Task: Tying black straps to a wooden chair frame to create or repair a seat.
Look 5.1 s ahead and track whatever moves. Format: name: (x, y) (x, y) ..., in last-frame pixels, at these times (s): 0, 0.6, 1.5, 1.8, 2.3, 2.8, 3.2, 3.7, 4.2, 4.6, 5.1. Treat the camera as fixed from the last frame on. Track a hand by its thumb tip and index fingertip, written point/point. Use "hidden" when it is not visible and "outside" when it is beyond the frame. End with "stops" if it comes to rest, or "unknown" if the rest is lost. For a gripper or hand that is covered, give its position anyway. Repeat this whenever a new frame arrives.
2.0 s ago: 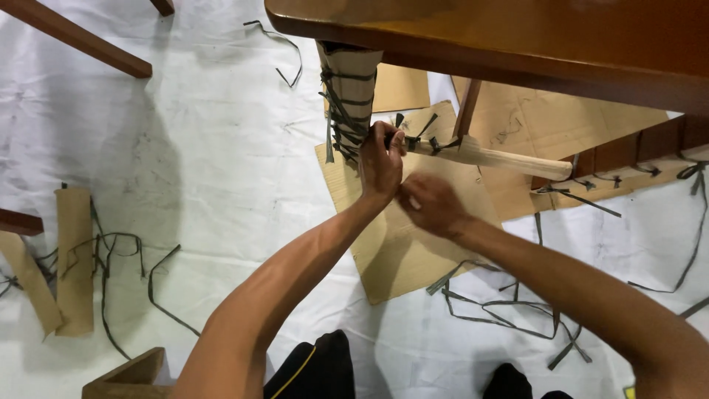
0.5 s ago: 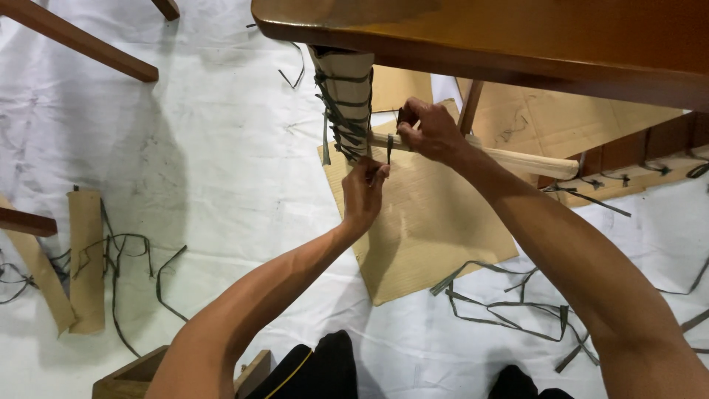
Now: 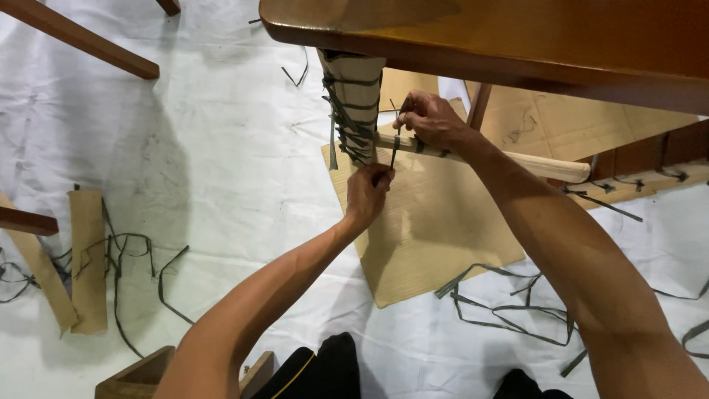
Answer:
short black strap: (397, 142) (398, 146) (393, 143) (387, 145) (378, 146) (384, 145) (391, 146) (394, 142) stops
left hand: (395, 175)/(394, 176) (396, 163)/(396, 161) (386, 153)/(384, 156) (386, 145)/(385, 150) (377, 144)/(373, 147) (388, 147)/(386, 150) (382, 156)/(387, 147) (396, 144)/(392, 145) (391, 168)/(389, 165) (390, 167)/(393, 162) (386, 154)/(383, 151)
right hand: (397, 119)/(399, 120) (405, 118)/(406, 118) (392, 134)/(390, 129) (390, 141)/(393, 143) (382, 153)/(385, 151) (387, 145)/(395, 148) (394, 147)/(400, 149) (397, 146)/(397, 145) (401, 120)/(399, 119) (408, 126)/(405, 122) (396, 120)/(390, 119)

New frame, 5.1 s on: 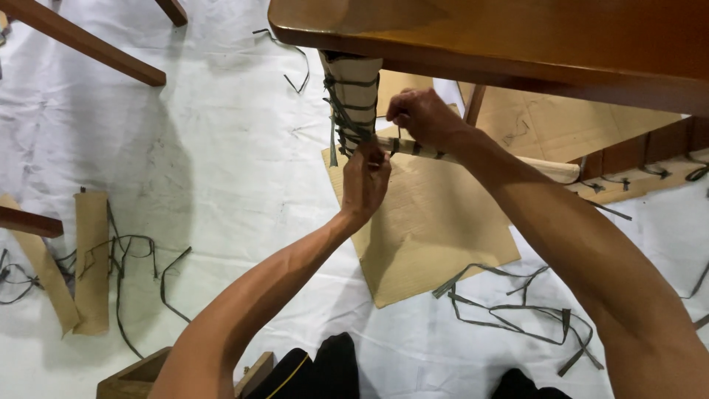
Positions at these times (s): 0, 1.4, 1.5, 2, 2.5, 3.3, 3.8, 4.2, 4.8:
left hand: (386, 156)/(383, 153) (399, 148)/(393, 149) (399, 148)/(394, 147) (407, 137)/(393, 124) (399, 147)/(396, 136) (404, 159)/(392, 152) (396, 155)/(397, 152) (406, 156)/(397, 149) (401, 152)/(397, 154)
right hand: (395, 122)/(390, 122) (400, 137)/(395, 136) (398, 139)/(396, 138) (396, 147)/(400, 152) (399, 141)/(397, 148) (404, 142)/(396, 147) (408, 157)/(407, 157) (405, 150)/(403, 152) (400, 146)/(398, 151)

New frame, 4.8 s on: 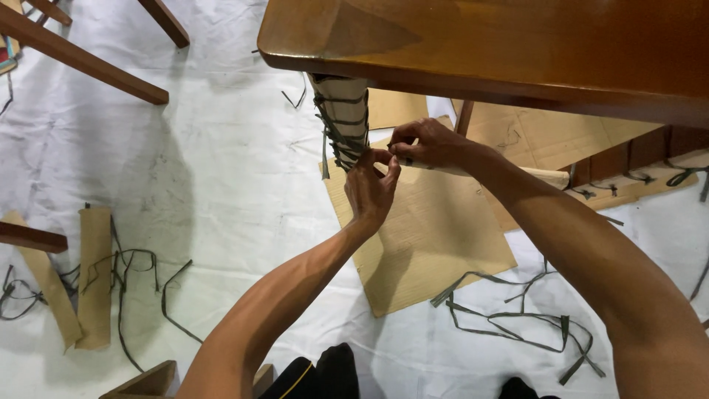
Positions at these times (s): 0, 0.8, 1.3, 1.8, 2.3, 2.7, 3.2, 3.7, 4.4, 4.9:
right hand: (393, 153)/(392, 157) (406, 155)/(407, 156) (399, 160)/(405, 159) (401, 161)/(407, 158) (402, 157)/(407, 156) (405, 152)/(409, 152) (404, 151)/(409, 155) (409, 150)/(402, 154) (404, 168)/(415, 164) (402, 157)/(408, 154)

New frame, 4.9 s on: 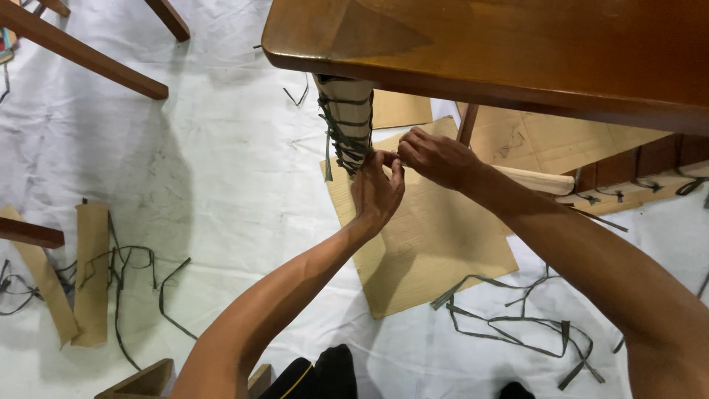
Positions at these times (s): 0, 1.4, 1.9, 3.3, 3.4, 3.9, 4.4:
short black strap: (399, 158) (402, 161) (418, 177) stops
short black strap: (469, 275) (469, 275) (469, 275) (478, 249) (472, 228) (476, 148) (475, 160)
left hand: (397, 158)/(395, 160) (385, 170)/(386, 183) (390, 252)/(389, 247) (451, 251)/(468, 238) (444, 236)/(457, 218) (449, 207)/(469, 175) (442, 206)/(469, 175)
right hand: (405, 157)/(410, 155) (410, 138)/(412, 136) (508, 209)/(516, 209) (476, 247)/(474, 247) (492, 224)/(489, 226) (504, 126)/(512, 121) (502, 144)/(501, 146)

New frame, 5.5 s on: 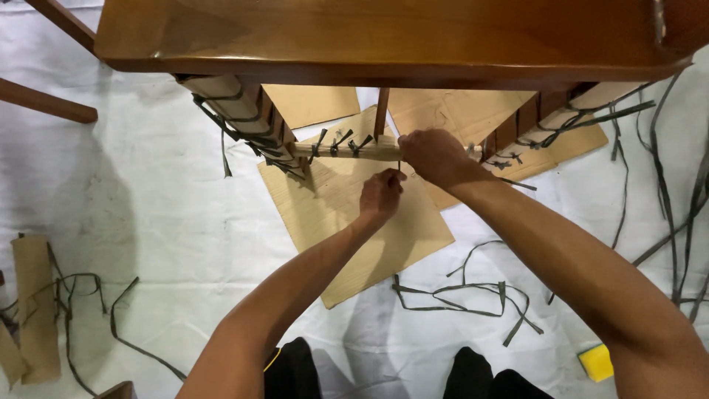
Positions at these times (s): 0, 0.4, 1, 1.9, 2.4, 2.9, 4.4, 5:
short black strap: (399, 164) (401, 160) (401, 178) (419, 176) (411, 159) (409, 171) (411, 176) (416, 182)
left hand: (396, 177)/(407, 179) (395, 176)/(403, 180) (406, 149)/(399, 154) (420, 163)/(415, 173) (410, 176)/(405, 180) (412, 200)/(408, 199) (398, 243)/(394, 241) (399, 235)/(396, 235)
right hand: (418, 150)/(419, 155) (405, 147)/(408, 146) (403, 188)/(395, 196) (413, 177)/(417, 174) (421, 176)/(418, 170) (411, 161)/(410, 157) (410, 166)/(408, 165) (430, 173)/(428, 169)

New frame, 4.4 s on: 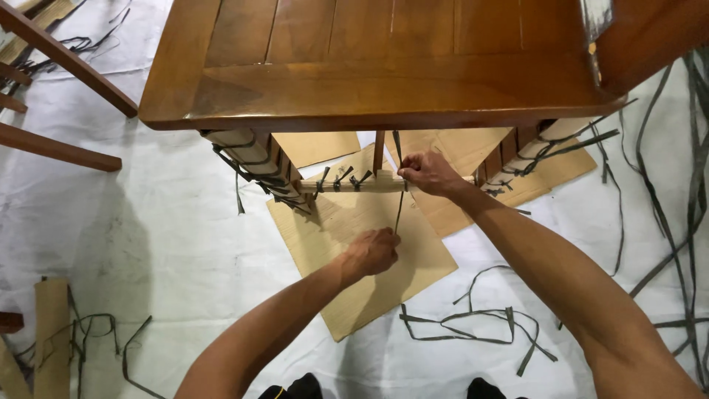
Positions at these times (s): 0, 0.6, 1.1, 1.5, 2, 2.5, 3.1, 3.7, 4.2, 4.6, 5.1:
short black strap: (403, 186) (406, 191) (400, 190) (398, 188) (397, 189) (397, 179) (388, 169) (397, 163) (392, 170) stops
left hand: (394, 251)/(390, 250) (393, 242)/(391, 243) (393, 239)/(386, 242) (395, 249)/(391, 250) (399, 252)/(392, 258) (395, 216)/(390, 220) (391, 131)/(383, 144) (389, 174)/(393, 165) (388, 172)/(397, 167) (389, 169)/(400, 164) (386, 178)/(387, 178)
right hand: (401, 177)/(400, 177) (418, 182)/(417, 178) (410, 191)/(411, 179) (414, 182)/(405, 177) (406, 164)/(407, 163) (403, 158)/(404, 159) (388, 169)/(388, 174) (392, 171)/(395, 173) (399, 178)/(398, 170) (400, 174)/(399, 172) (405, 174)/(403, 173)

